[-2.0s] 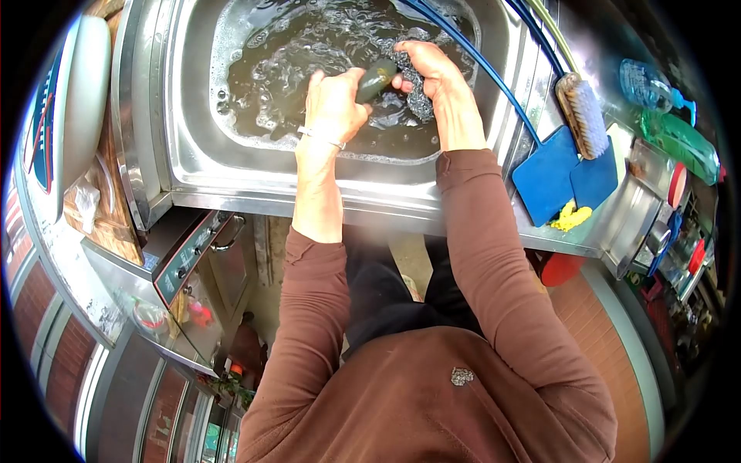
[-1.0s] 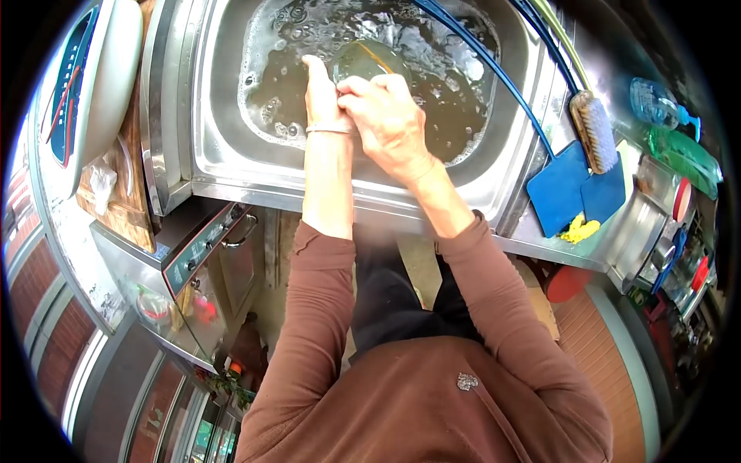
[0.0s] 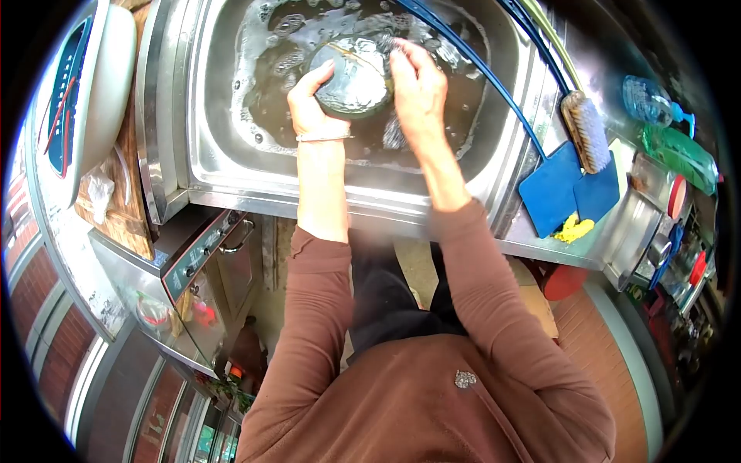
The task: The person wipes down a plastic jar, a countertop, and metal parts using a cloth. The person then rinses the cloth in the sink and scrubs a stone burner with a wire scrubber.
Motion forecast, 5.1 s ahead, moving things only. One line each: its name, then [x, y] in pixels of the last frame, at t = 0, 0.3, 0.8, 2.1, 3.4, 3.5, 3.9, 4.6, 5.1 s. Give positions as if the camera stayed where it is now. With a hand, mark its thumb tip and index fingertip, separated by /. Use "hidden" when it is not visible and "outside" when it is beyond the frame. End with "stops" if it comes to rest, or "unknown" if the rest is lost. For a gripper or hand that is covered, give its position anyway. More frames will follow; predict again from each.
round dark green stone burner: [351, 76] [362, 67] [404, 81] [349, 89] [355, 101] [357, 97] [379, 99] [376, 94] [386, 105]
steel wire scrubber: [391, 106] [386, 120] [420, 118] [402, 136] hidden hidden [428, 157] [409, 141] [429, 149]
left hand: [325, 64]/[333, 51] [352, 76]/[356, 57] [391, 105]/[403, 74] [287, 99]/[336, 45] [343, 71]/[358, 65] [348, 74]/[361, 67] [371, 88]/[386, 68] [340, 60]/[384, 63] [357, 68]/[391, 70]
right hand: [390, 53]/[391, 41] [394, 59]/[402, 42] [420, 53]/[407, 65] [383, 70]/[377, 48] [377, 105]/[374, 84] [376, 107]/[379, 99] [385, 131]/[393, 139] [397, 97]/[377, 88] [399, 135]/[396, 132]

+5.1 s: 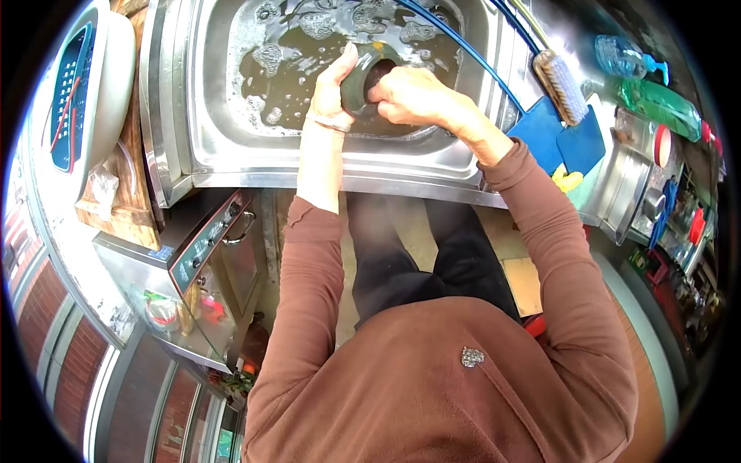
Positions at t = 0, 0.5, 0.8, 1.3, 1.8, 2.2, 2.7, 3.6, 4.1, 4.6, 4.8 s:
round dark green stone burner: [370, 76] [356, 72] [351, 81] [351, 58] [359, 63] [362, 66] [359, 67] [374, 78] [365, 90] [372, 77] [363, 77]
steel wire scrubber: [414, 112] [429, 119] [420, 115] [376, 103] [396, 99] [379, 103] [381, 92] [386, 80] [395, 94] [405, 109] [392, 133]
left hand: [342, 47]/[372, 46] [321, 38]/[364, 42] [358, 47]/[338, 45] [302, 40]/[345, 36] [314, 43]/[361, 31] [317, 44]/[363, 35] [328, 39]/[363, 41] [362, 47]/[385, 54] [367, 55]/[378, 62] [352, 50]/[375, 48] [338, 48]/[365, 45]
right hand: [385, 102]/[382, 100] [422, 85]/[422, 74] [412, 90]/[416, 71] [372, 64]/[362, 67] [389, 52]/[370, 61] [371, 65]/[377, 58] [378, 52]/[368, 53] [400, 84]/[394, 72] [388, 91]/[382, 80] [389, 77]/[387, 71] [358, 83]/[354, 70]

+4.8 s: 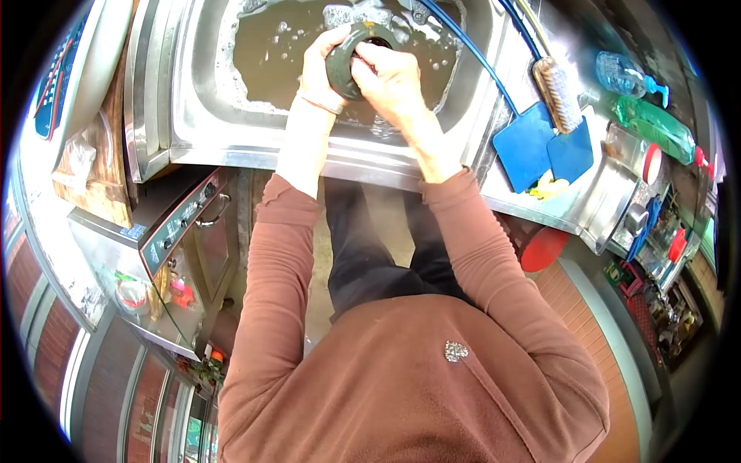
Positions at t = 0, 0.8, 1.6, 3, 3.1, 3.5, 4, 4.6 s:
round dark green stone burner: [359, 60] [365, 62] [357, 56] [279, 72] [285, 70] [334, 62] [282, 39] [534, 8]
steel wire scrubber: [382, 120] [393, 68] [382, 76] [442, 113] [444, 115] [440, 101] hidden hidden
left hand: [337, 29]/[366, 28] [357, 34]/[376, 38] [360, 35]/[370, 28] [211, 73]/[289, 1] [245, 65]/[294, 2] [370, 99]/[368, 15] [327, 49]/outside [593, 20]/[585, 6]
right hand: [354, 65]/[351, 52] [395, 89]/[382, 70] [400, 81]/[389, 59] [434, 105]/[442, 72] [438, 108]/[443, 79] [436, 106]/[450, 75] [442, 113]/[457, 88] [455, 117]/[472, 91]

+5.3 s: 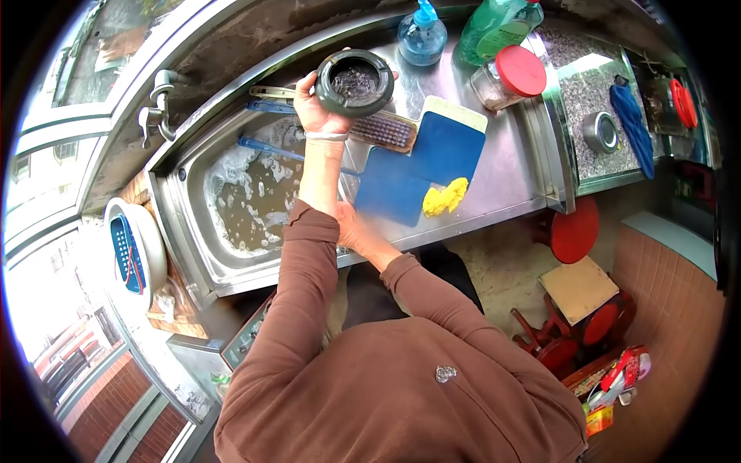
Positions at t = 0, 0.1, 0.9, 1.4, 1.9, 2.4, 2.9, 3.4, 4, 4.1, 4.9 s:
round dark green stone burner: [354, 83] [356, 83] [377, 68] [363, 67] [370, 68] stops
steel wire scrubber: hidden hidden hidden hidden [330, 189] [368, 165] [371, 181] [367, 175] [323, 192] [318, 178] [523, 160]
blue fly swatter: [361, 175] [361, 175] [361, 175] [361, 175] [361, 175] [363, 120] [425, 123] stops
left hand: [313, 73]/[345, 54] [315, 74]/[349, 53] [393, 82]/[374, 45] [403, 81]/[366, 38] [278, 201]/[266, 193] [297, 183]/[297, 183] [288, 180]/[288, 179] [283, 180]/[282, 183] [255, 193]/[250, 188] [250, 199]/[245, 196] [289, 230]/[282, 225]
right hand: [313, 228]/[314, 212] [314, 228]/[314, 213] [320, 226]/[316, 216] [312, 228]/[312, 212] [299, 179]/[300, 176] [327, 148]/[325, 144] [333, 173]/[338, 151] [331, 175]/[334, 151] [307, 182]/[312, 157] [315, 184]/[318, 159] [628, 147]/[641, 140]

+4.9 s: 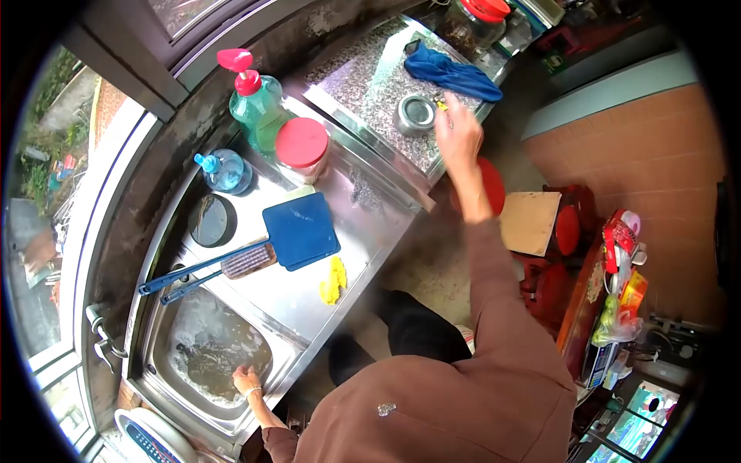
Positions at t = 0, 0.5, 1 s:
blue and gray cloth: [452, 73] [445, 73] [485, 132]
left hand: [251, 367]/[245, 367] [257, 372]/[258, 372] [259, 374]/[260, 374]
right hand: [437, 113]/[444, 95] [461, 86]/[469, 88] [502, 98]/[487, 79]

